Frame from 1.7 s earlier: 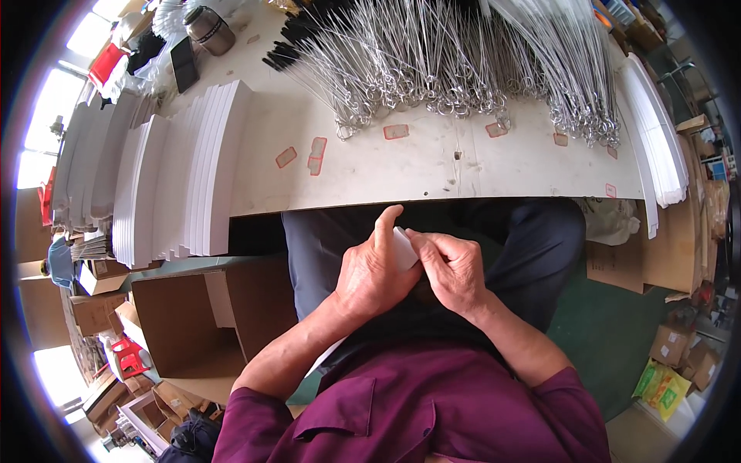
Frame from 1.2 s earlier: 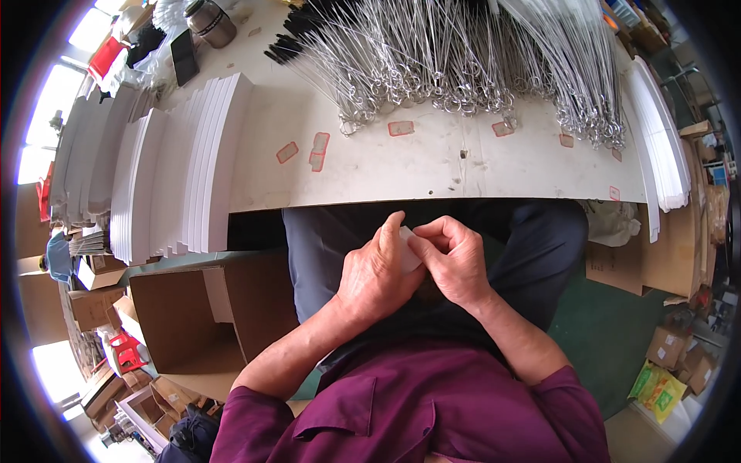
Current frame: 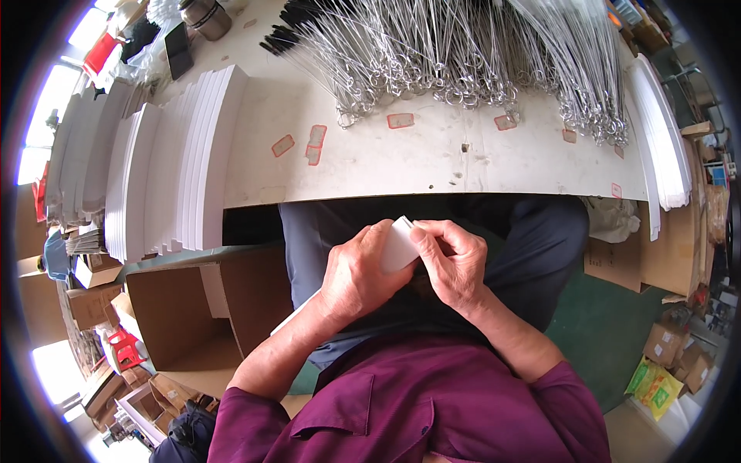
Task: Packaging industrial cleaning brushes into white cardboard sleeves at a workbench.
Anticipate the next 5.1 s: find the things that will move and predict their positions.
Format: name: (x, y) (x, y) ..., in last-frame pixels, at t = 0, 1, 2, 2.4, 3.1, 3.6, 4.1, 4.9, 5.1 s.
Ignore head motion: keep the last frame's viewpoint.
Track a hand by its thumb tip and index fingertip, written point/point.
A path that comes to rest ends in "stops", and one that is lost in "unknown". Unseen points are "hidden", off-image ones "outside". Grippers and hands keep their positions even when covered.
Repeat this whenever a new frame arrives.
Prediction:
white cardboard sleeve box: (353, 275) (369, 259) (255, 143) stops
bunch of black-bristled wire brushes: hidden hidden hidden hidden (304, 70) (288, 63) (213, 43) (191, 10) (468, 120)
left hand: (406, 262)/(392, 224) (404, 260)/(381, 213) (334, 116)/(335, 109) (338, 111)/(335, 116) (356, 120)/(348, 124) (319, 124)/(313, 128) (139, 75)/(157, 82) (70, 148)/(96, 146) (366, 229)/(351, 226)
right hand: (409, 233)/(414, 228) (412, 219)/(417, 191) (458, 152)/(460, 148) (454, 154)/(456, 149) (361, 95)/(359, 78) (365, 63)/(372, 65) (361, 63)/(370, 66) (360, 148)/(366, 128) (487, 125)/(404, 101)

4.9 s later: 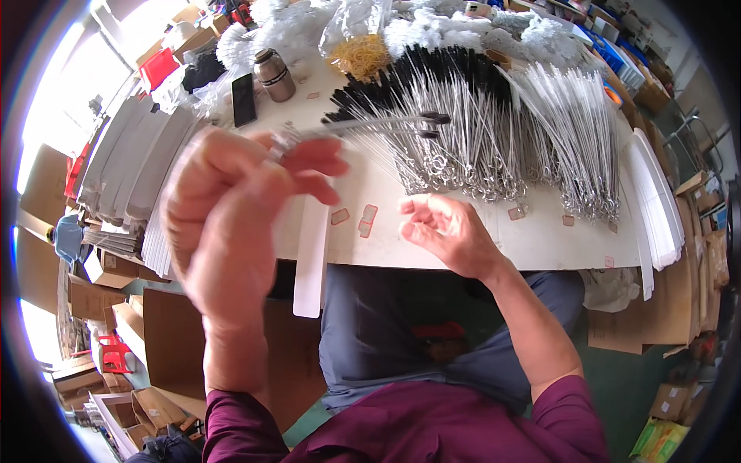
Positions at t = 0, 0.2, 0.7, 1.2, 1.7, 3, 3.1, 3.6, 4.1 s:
bunch of black-bristled wire brushes: (365, 127) (491, 219) (549, 242) (611, 243) (610, 242) (610, 240) (609, 241) (607, 191) (593, 182)
bunch of white-bristled wire brushes: hidden hidden hidden hidden hidden (601, 143) (602, 142) (621, 137) (642, 110)
left hand: (243, 170)/(262, 180) (430, 281)/(422, 278) (467, 311)/(472, 304) (506, 297)/(518, 280) (591, 203)/(592, 198) (601, 181)/(599, 176) (605, 177)/(600, 173) (629, 141)/(621, 135) (646, 37)/(642, 42)
right hand: (407, 229)/(411, 213) (503, 221)/(447, 198) (559, 225)/(538, 225) (616, 233)/(601, 228) (613, 234)/(594, 233) (609, 234)/(593, 234) (609, 234)/(592, 234) (618, 171)/(604, 169) (603, 166)/(588, 161)

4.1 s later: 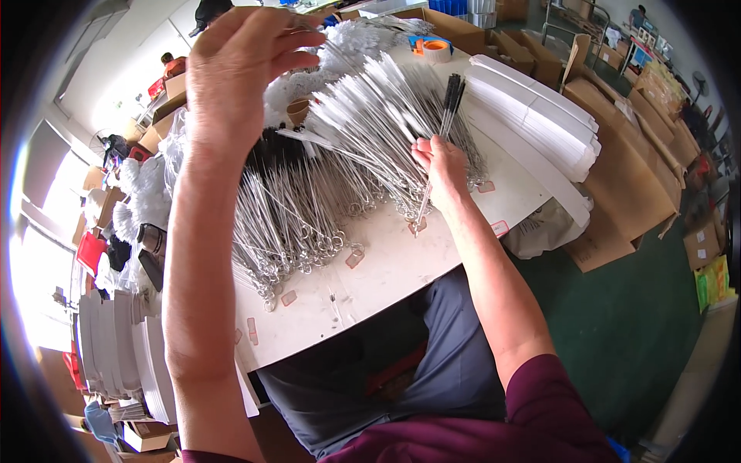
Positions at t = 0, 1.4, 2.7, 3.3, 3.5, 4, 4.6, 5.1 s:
white cardboard sleeve box: (241, 388) (241, 388) (199, 358) (175, 358) (174, 361) (202, 363) (254, 374) (280, 409)
bunch of black-bristled wire brushes: (438, 156) (343, 313) (331, 349) (323, 381) (324, 377) (314, 363) (343, 348) (337, 363)
bunch of white-bristled wire brushes: (359, 75) (346, 315) (333, 350) (324, 383) (325, 379) (316, 365) (344, 350) (338, 365)
left hand: (277, 7)/(297, 8) (251, 265)/(248, 269) (206, 345)/(229, 338) (204, 335)/(205, 313) (206, 337)/(211, 316) (240, 343)/(256, 333) (318, 404)/(302, 388) (329, 392)/(312, 383)
right hand: (436, 133)/(420, 141) (345, 317)/(340, 338) (337, 355)/(356, 372) (334, 385)/(357, 396) (335, 381)/(361, 393) (306, 370)/(331, 373) (327, 375)/(335, 351) (324, 381)/(330, 354)

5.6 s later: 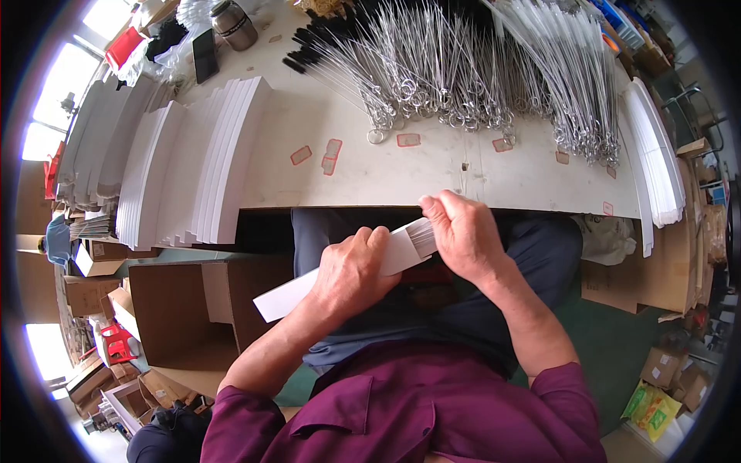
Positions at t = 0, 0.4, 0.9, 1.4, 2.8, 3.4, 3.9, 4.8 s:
bunch of black-bristled wire brushes: (423, 235) (413, 221) (412, 225) (411, 226) hidden hidden hidden hidden
bunch of white-bristled wire brushes: (424, 238) (414, 224) (413, 228) (412, 229) hidden hidden hidden hidden
left hand: (392, 265)/(382, 241) (383, 259)/(370, 235) (385, 261)/(373, 239) (384, 261)/(374, 234) (404, 271)/(389, 225) (407, 276)/(402, 227) (401, 272)/(398, 231) (402, 270)/(390, 233)
right hand: (425, 202)/(441, 214) (435, 211)/(438, 207) (430, 223)/(429, 221) (427, 221)/(426, 216) (414, 235)/(408, 230) (414, 244)/(409, 234) (415, 245)/(411, 233) (403, 241)/(406, 244)

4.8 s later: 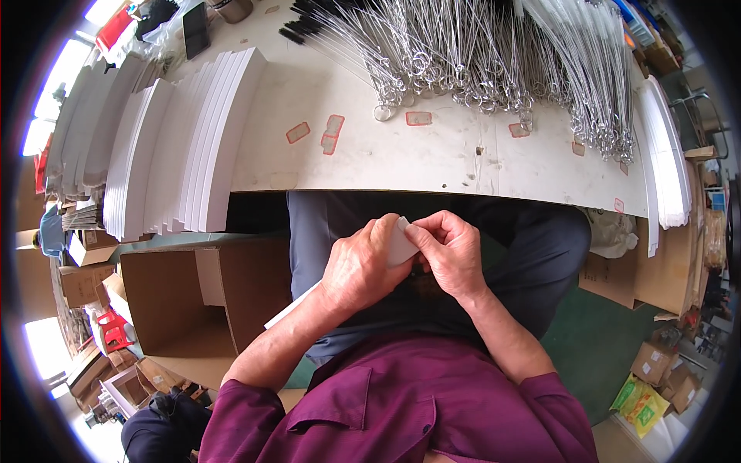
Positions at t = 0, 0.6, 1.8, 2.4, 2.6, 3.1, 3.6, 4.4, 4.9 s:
white cardboard sleeve box: (347, 269) (350, 268) (344, 267) (300, 236) (167, 157) (180, 147) hidden hidden hidden
flat white cardboard sleeve: (648, 182) (648, 182) (648, 182) (648, 182) (648, 182) (648, 182) (648, 182) (640, 176) (514, 120)
left hand: (407, 257)/(394, 218) (405, 260)/(395, 222) (397, 249)/(387, 216) (303, 248)/(297, 232) (180, 173)/(170, 162) (180, 127)/(168, 111) (323, 135)/(322, 121) (316, 133)/(320, 122) (383, 192)/(389, 176)
right hand: (409, 227)/(412, 231) (414, 223)/(417, 235) (392, 249)/(395, 213) (422, 191)/(421, 172) (442, 160)/(442, 155) (438, 165)/(440, 165) (612, 186)/(619, 182) (630, 225)/(637, 223) (563, 230)/(594, 187)

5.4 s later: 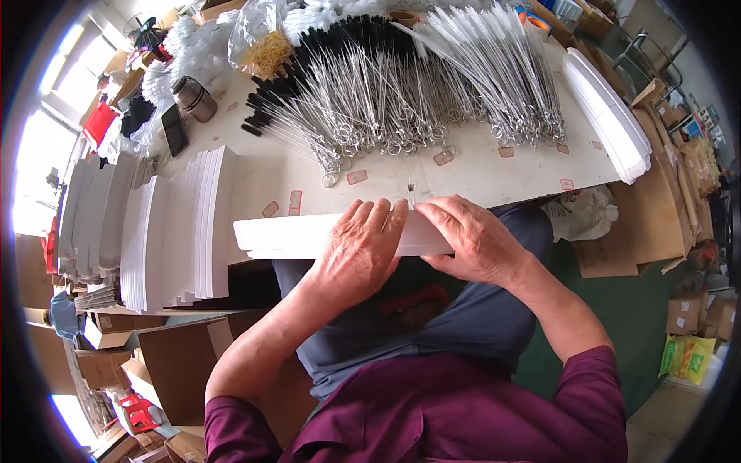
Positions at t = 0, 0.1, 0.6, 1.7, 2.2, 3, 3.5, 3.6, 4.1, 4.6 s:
flat white cardboard sleeve: (353, 235) (353, 233) (332, 233) (336, 237) (349, 234) (361, 210) (362, 208) (364, 210) (370, 218) (376, 230)
left hand: (395, 253)/(402, 201) (390, 251)/(396, 201) (371, 240)/(376, 199) (375, 244)/(375, 205) (386, 244)/(384, 207) (354, 236)/(343, 194) (359, 226)/(347, 192) (361, 229)/(347, 195) (359, 254)/(339, 205) (321, 264)/(308, 229)
right hand: (434, 252)/(422, 204) (432, 247)/(419, 199) (414, 237)/(427, 208) (427, 222)/(430, 217) (405, 236)/(399, 196) (406, 219)/(396, 181) (409, 214)/(395, 183) (410, 216)/(397, 187) (397, 229)/(389, 190) (433, 227)/(432, 187)

